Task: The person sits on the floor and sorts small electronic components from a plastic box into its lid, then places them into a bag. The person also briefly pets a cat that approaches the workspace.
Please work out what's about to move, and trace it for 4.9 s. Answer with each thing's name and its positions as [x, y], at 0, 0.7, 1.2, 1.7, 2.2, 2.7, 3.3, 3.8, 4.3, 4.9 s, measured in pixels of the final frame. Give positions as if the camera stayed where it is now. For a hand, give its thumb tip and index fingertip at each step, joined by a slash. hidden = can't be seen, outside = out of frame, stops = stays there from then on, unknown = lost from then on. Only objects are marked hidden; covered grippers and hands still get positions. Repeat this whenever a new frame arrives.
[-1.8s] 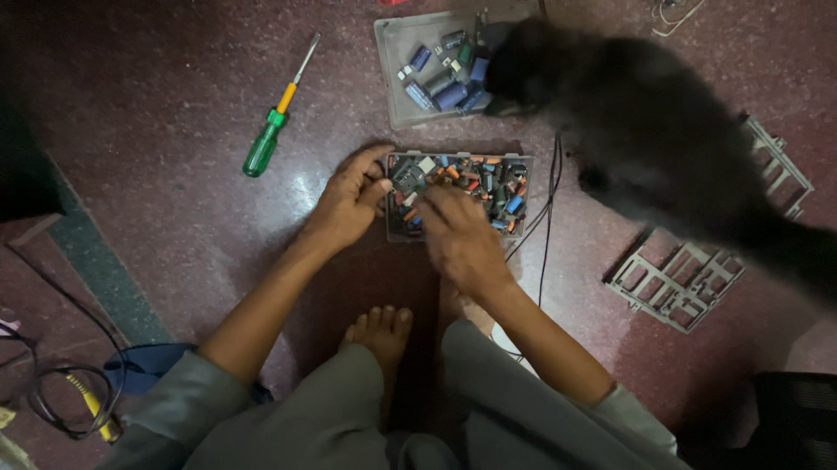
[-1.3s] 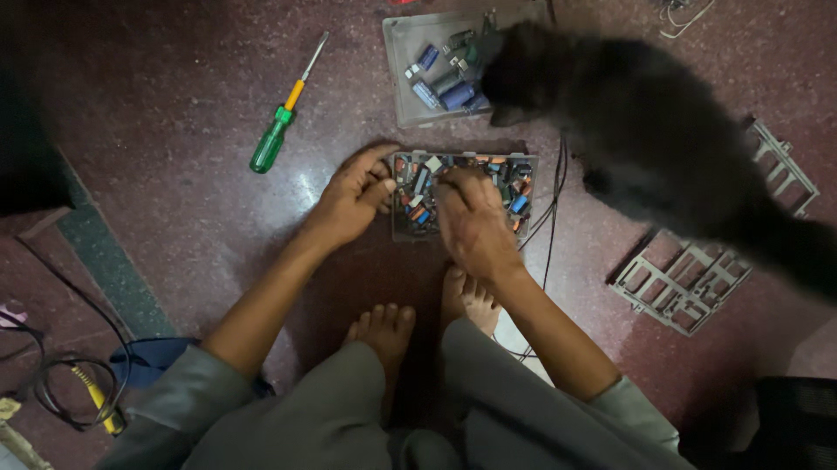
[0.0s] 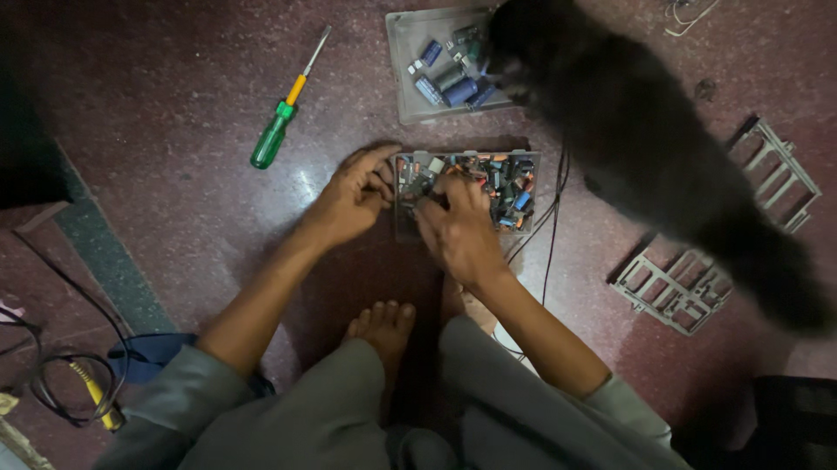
black cat: [641, 131] [641, 131] [641, 131] [641, 131] [641, 131] [641, 131] [641, 131] [641, 131] [641, 131] [656, 138]
left hand: [376, 199]/[399, 150] [380, 192]/[396, 145] [387, 192]/[398, 140] [417, 203]/[395, 130] [404, 197]/[394, 135] [403, 198]/[392, 137] [396, 197]/[389, 138] stops
right hand: [419, 215]/[418, 202] [442, 258]/[437, 226] [439, 267]/[432, 240] [469, 253]/[470, 239] [464, 253]/[473, 232] [457, 250]/[470, 226] [512, 206]/[500, 199] [492, 196]/[485, 200] [493, 183]/[494, 184] [569, 147]/[561, 132]

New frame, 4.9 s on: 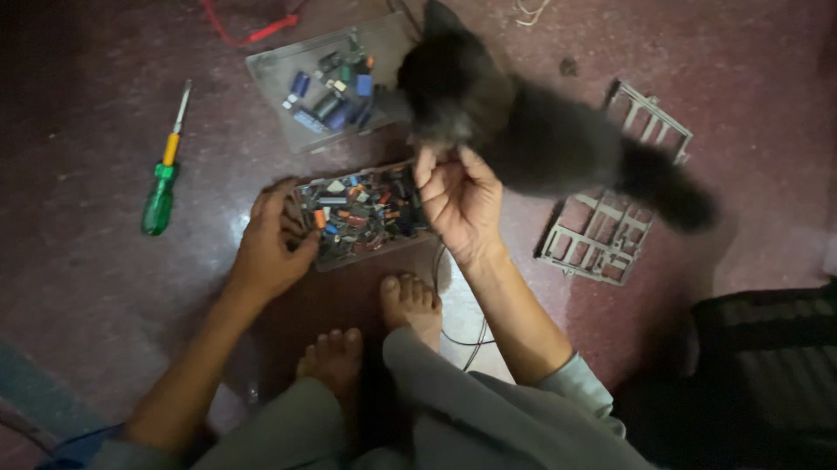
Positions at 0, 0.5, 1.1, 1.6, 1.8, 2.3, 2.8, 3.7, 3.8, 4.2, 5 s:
black cat: [530, 131] [529, 95] [487, 109] [605, 152] [684, 270] outside outside hidden hidden hidden hidden
left hand: [317, 235]/[294, 178] [315, 233]/[289, 180] [307, 242]/[277, 191] [306, 233]/[285, 183] [313, 237]/[295, 192] [293, 236]/[283, 189] [308, 238]/[288, 183] [322, 236]/[306, 181] [322, 237]/[304, 181] [318, 242]/[295, 182] [314, 256]/[297, 187]
right hand: [466, 151]/[455, 138] [556, 7]/[564, 3] [475, 38]/[481, 57] [648, 131]/[623, 113] [737, 265]/[698, 240] outside [585, 432]/[586, 420] [458, 301]/[457, 282] [407, 280]/[406, 254] [349, 259]/[352, 211] [343, 230]/[355, 221]

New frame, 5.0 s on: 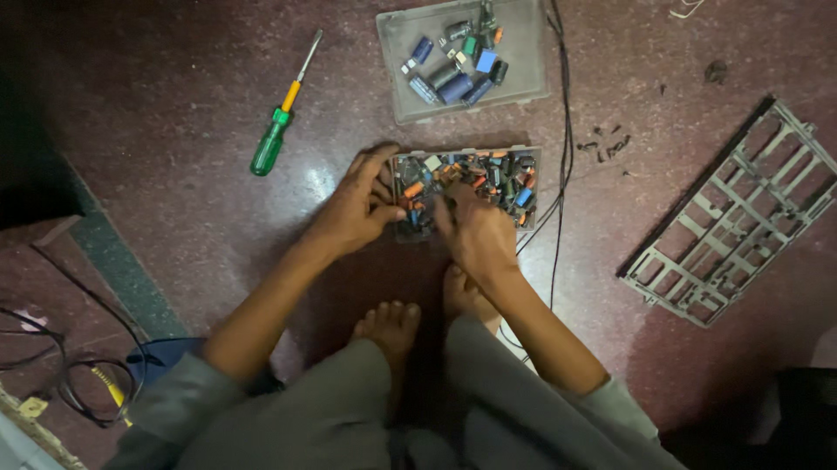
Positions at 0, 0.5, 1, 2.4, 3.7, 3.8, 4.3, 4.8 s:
right hand: [435, 198]/[447, 192] [416, 220]/[417, 192] [425, 238]/[432, 179] [434, 253]/[466, 193] [424, 261]/[451, 201] [421, 261]/[447, 199] [437, 249]/[469, 196] [421, 258]/[450, 193]

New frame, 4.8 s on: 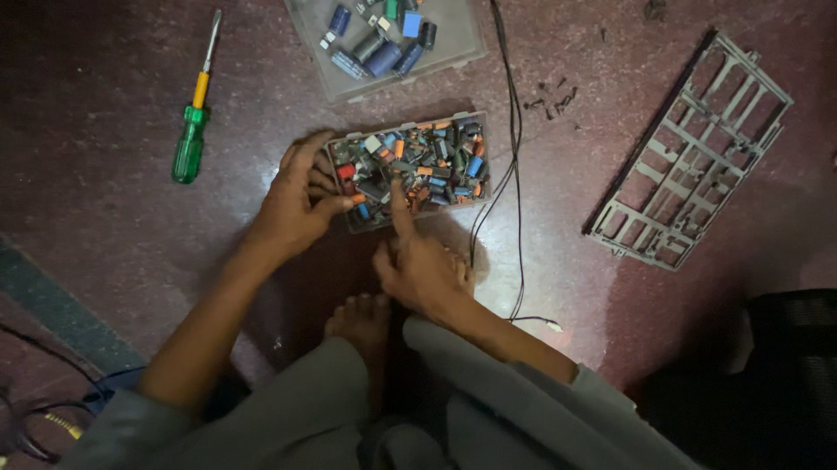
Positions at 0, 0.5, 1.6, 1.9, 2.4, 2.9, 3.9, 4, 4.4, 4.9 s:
left hand: [350, 206]/[331, 132] [352, 205]/[331, 133] [348, 204]/[330, 131] [347, 205]/[329, 131] [346, 202]/[327, 130] [346, 207]/[326, 132] [396, 223]/[407, 188] [405, 226]/[418, 190] [406, 226]/[411, 210] [341, 207]/[338, 203]
right hand: [385, 254]/[406, 182] [419, 246]/[419, 190] [432, 232]/[438, 172] [416, 247]/[414, 203] [448, 213]/[450, 198] [411, 202]/[415, 198] [432, 225]/[443, 185] [429, 227]/[458, 171] [412, 238]/[451, 174] [421, 195]/[419, 178]

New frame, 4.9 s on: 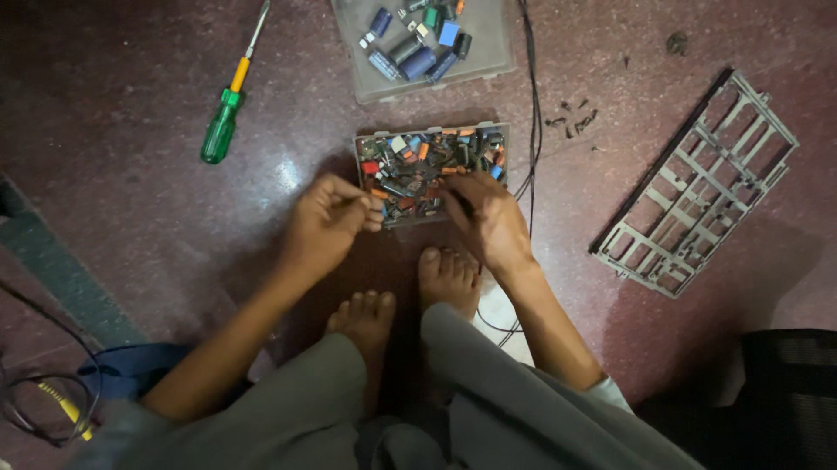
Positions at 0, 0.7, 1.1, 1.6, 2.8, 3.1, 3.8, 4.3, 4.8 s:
small metal component: hidden hidden hidden [342, 227] [338, 224] [338, 226] [330, 222] [358, 199] [376, 201]
left hand: [365, 201]/[363, 197] [365, 211]/[378, 208] [372, 223]/[386, 235] [367, 228]/[361, 219] [365, 226]/[359, 216] [364, 228]/[358, 218] [358, 226]/[353, 217] [328, 175]/[372, 171] [319, 162]/[390, 172]
right hand: [447, 196]/[447, 179] [450, 201]/[454, 193] [395, 216]/[388, 195] [412, 205]/[410, 187] [411, 202]/[402, 186] [382, 213]/[373, 196] [366, 204]/[351, 181] [424, 198]/[420, 201] [412, 201]/[407, 203]

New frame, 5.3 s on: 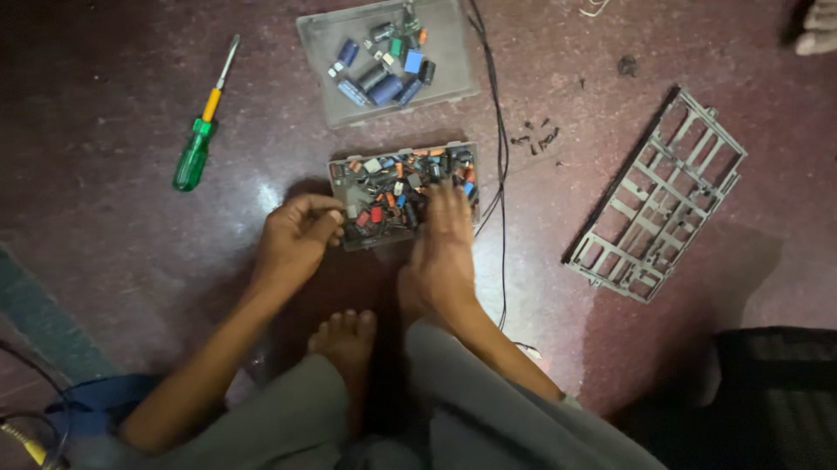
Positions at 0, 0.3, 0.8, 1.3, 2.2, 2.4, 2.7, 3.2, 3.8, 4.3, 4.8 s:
right hand: [419, 237]/[430, 200] [382, 259]/[389, 200] [419, 255]/[412, 227] [427, 213]/[432, 160] [460, 197]/[476, 154] [418, 219]/[434, 164] [422, 230]/[428, 185] [405, 223]/[429, 168] [409, 240]/[409, 203] [464, 203]/[465, 183] [463, 193]/[465, 188]

